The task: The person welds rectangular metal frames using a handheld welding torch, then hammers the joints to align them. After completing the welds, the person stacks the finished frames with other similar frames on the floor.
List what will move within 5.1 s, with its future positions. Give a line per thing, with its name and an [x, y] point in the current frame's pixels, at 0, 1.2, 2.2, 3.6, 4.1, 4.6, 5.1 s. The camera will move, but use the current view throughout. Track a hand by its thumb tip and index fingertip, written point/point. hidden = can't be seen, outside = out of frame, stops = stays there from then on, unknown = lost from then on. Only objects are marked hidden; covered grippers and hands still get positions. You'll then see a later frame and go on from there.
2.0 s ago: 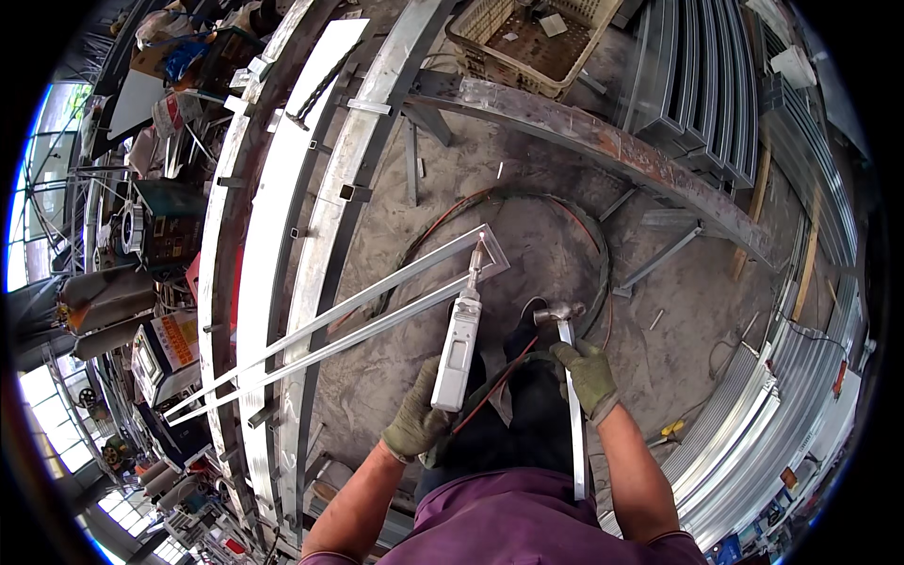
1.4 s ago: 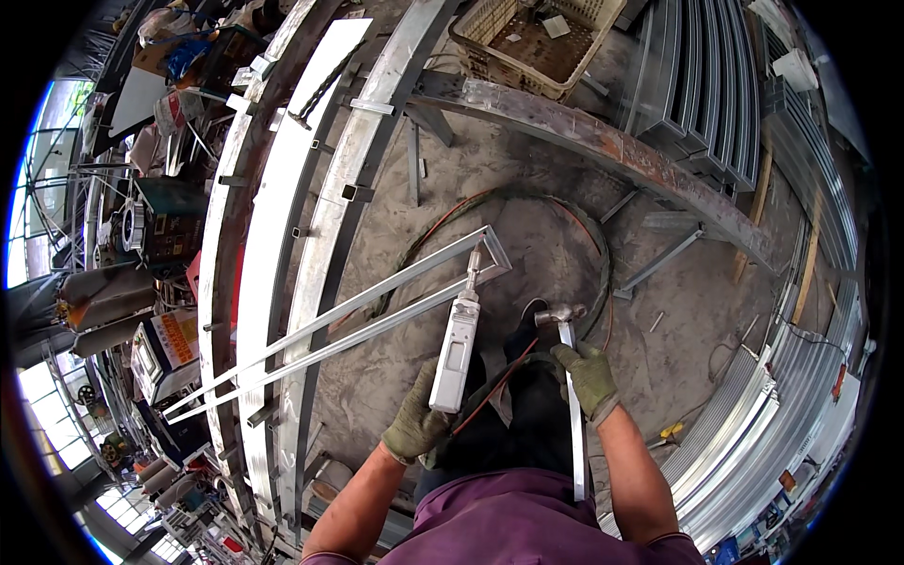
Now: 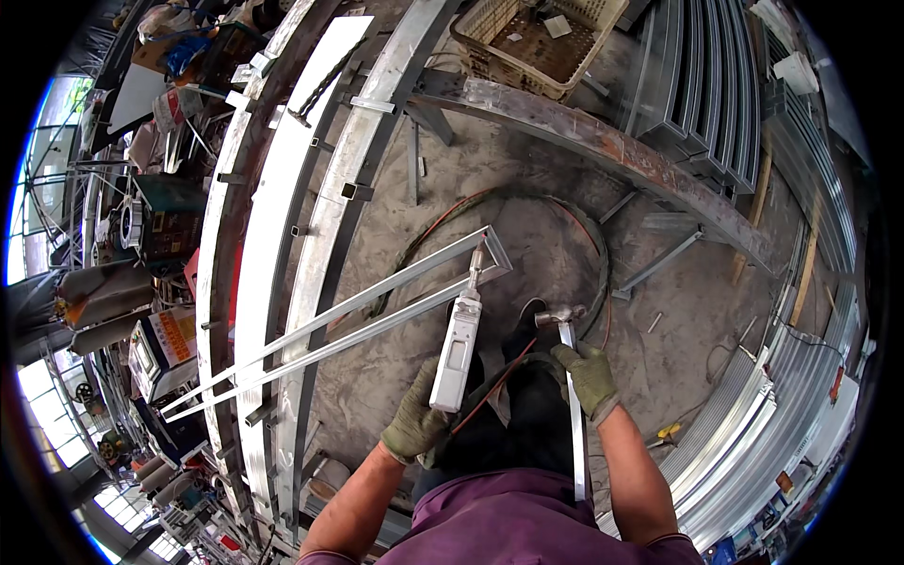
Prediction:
silver handheld welding torch: [458, 347] [459, 349] [459, 351] [341, 279] [337, 282] [326, 290] [312, 291]
ball-peen hammer with metal handle: [572, 362] [573, 363] [574, 362] [576, 301] [569, 304] [576, 324] [567, 339]
left hand: [457, 408]/[450, 361] [450, 411]/[452, 364] [453, 415]/[453, 365] [387, 308]/[386, 315] [386, 308]/[384, 313] [379, 311]/[371, 310] [366, 311]/[358, 306]
right hand: [557, 348]/[557, 357] [559, 346]/[559, 357] [561, 344]/[559, 355] [542, 275]/[552, 293] [555, 266]/[554, 286] [561, 291]/[559, 309] [554, 307]/[550, 322]

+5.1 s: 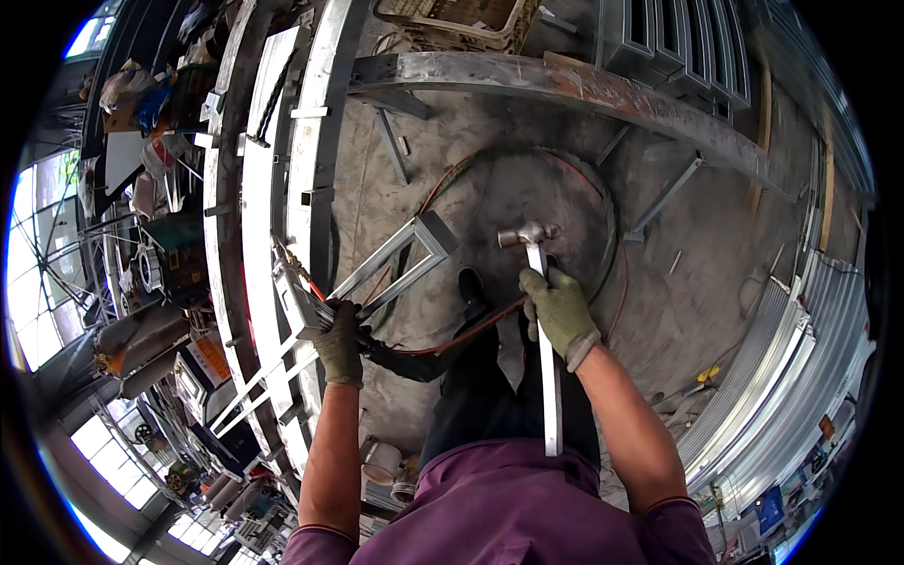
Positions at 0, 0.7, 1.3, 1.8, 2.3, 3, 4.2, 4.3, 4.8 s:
silver handheld welding torch: [298, 297] [298, 293] [301, 288] [297, 296] [298, 306] [305, 339] [311, 349] stops
ball-peen hammer with metal handle: [544, 304] [524, 298] [495, 314] [522, 294] [513, 303] [520, 233] [489, 274] [506, 258] [516, 197]
left hand: [349, 305]/[343, 301] [344, 301]/[338, 300] [344, 298]/[341, 300] [344, 303]/[342, 304] [348, 308]/[343, 311] [359, 330]/[357, 327] [365, 338]/[358, 334] stops
right hand: [524, 271]/[524, 288] [492, 262]/[505, 273] [487, 272]/[504, 291] [492, 264]/[504, 275] [485, 276]/[501, 283] [505, 211]/[508, 240] [480, 253]/[495, 262] [487, 249]/[502, 258] [498, 201]/[507, 223]

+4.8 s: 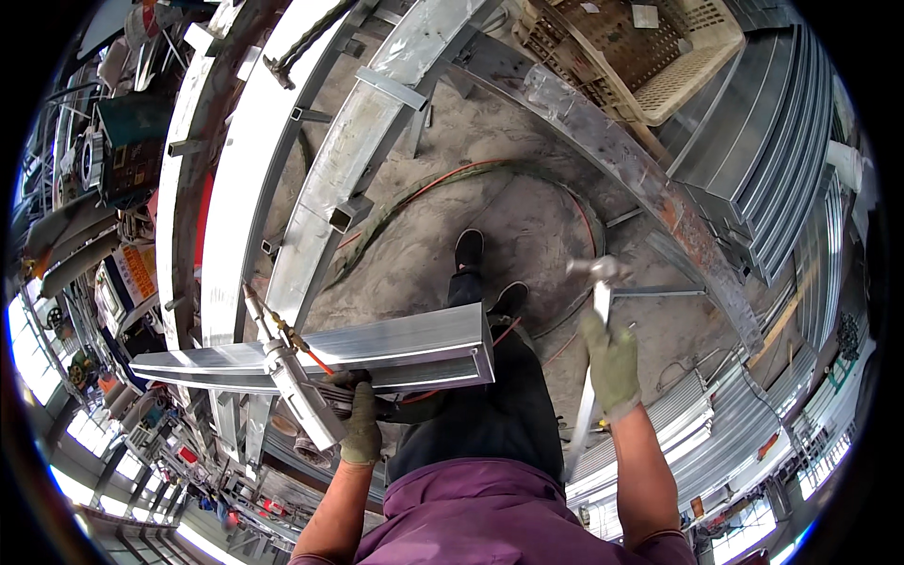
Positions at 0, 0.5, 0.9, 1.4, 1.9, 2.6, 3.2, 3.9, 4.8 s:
silver handheld welding torch: [297, 387] [292, 386] [292, 383] [305, 372] [332, 339] [355, 360] [330, 374] [611, 466] [549, 465]
ball-peen hammer with metal handle: [596, 342] [532, 367] [539, 355] [559, 353] [454, 217] [264, 159] [250, 167] stops
left hand: [364, 385]/[355, 377] [358, 385]/[352, 379] [362, 384]/[352, 376] [370, 374]/[360, 368] [385, 358]/[374, 354] [399, 367]/[386, 360] [387, 379]/[374, 372] [565, 484]/[573, 458] [473, 519]/[483, 499]
right hand: [571, 324]/[568, 348] [533, 324]/[539, 341] [508, 330]/[518, 341] [530, 341]/[550, 336] [437, 224]/[435, 210] [248, 158]/[269, 157] [528, 345]/[520, 314] [553, 499]/[585, 479] [499, 509]/[515, 483]

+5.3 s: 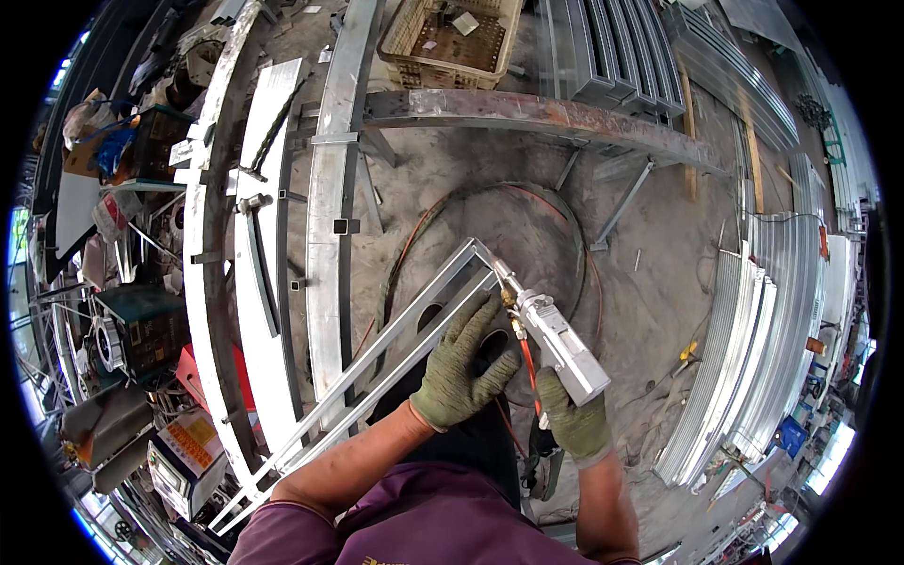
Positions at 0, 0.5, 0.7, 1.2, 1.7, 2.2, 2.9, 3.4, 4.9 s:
silver handheld welding torch: [559, 343] [540, 330] [538, 330] [537, 331] [538, 328] [537, 330] [535, 333] [534, 337] [537, 345]
right hand: [539, 377]/[542, 355] [519, 360]/[527, 338] [516, 358]/[526, 337] [515, 361]/[521, 343] [517, 359]/[520, 344] [514, 361]/[521, 342] [514, 362]/[518, 348] [513, 365]/[518, 353] [515, 377]/[520, 365]

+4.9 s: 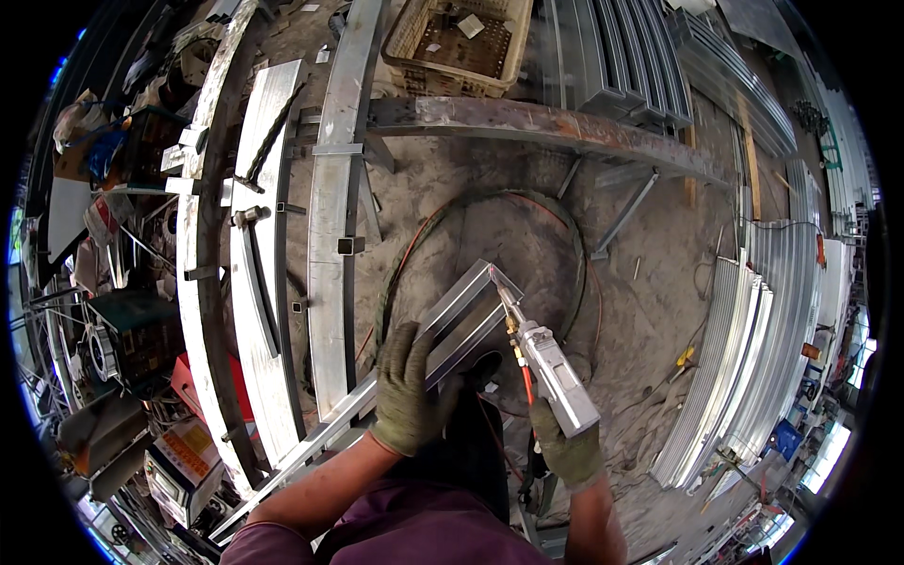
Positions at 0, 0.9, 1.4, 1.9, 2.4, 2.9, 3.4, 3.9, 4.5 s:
left hand: [451, 380]/[431, 334] [440, 381]/[408, 332] stops
right hand: [533, 407]/[536, 393] [525, 405]/[535, 385] [529, 414]/[535, 403] [525, 407]/[533, 392] [520, 405]/[527, 396] [521, 404]/[528, 397] [520, 405]/[527, 400] [516, 409]/[520, 395] [514, 410]/[523, 394]

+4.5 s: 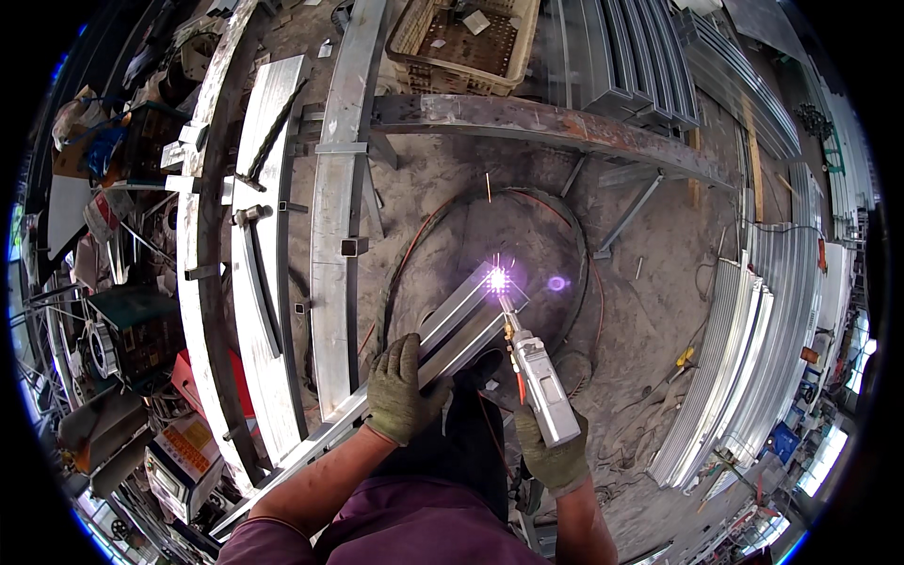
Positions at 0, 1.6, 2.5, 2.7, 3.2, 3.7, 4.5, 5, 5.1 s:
silver handheld welding torch: [542, 386] [809, 317] [649, 256] [640, 247] [619, 255] [617, 260] stops
left hand: [444, 381]/[414, 335] [384, 374]/[357, 351] [366, 352]/[361, 361] stops
right hand: [516, 414]/[525, 398] [774, 345]/[759, 297] [674, 289]/[660, 275] [659, 281]/[645, 268] [645, 287]/[631, 282] [640, 290]/[617, 277] [640, 296]/[624, 288] stops

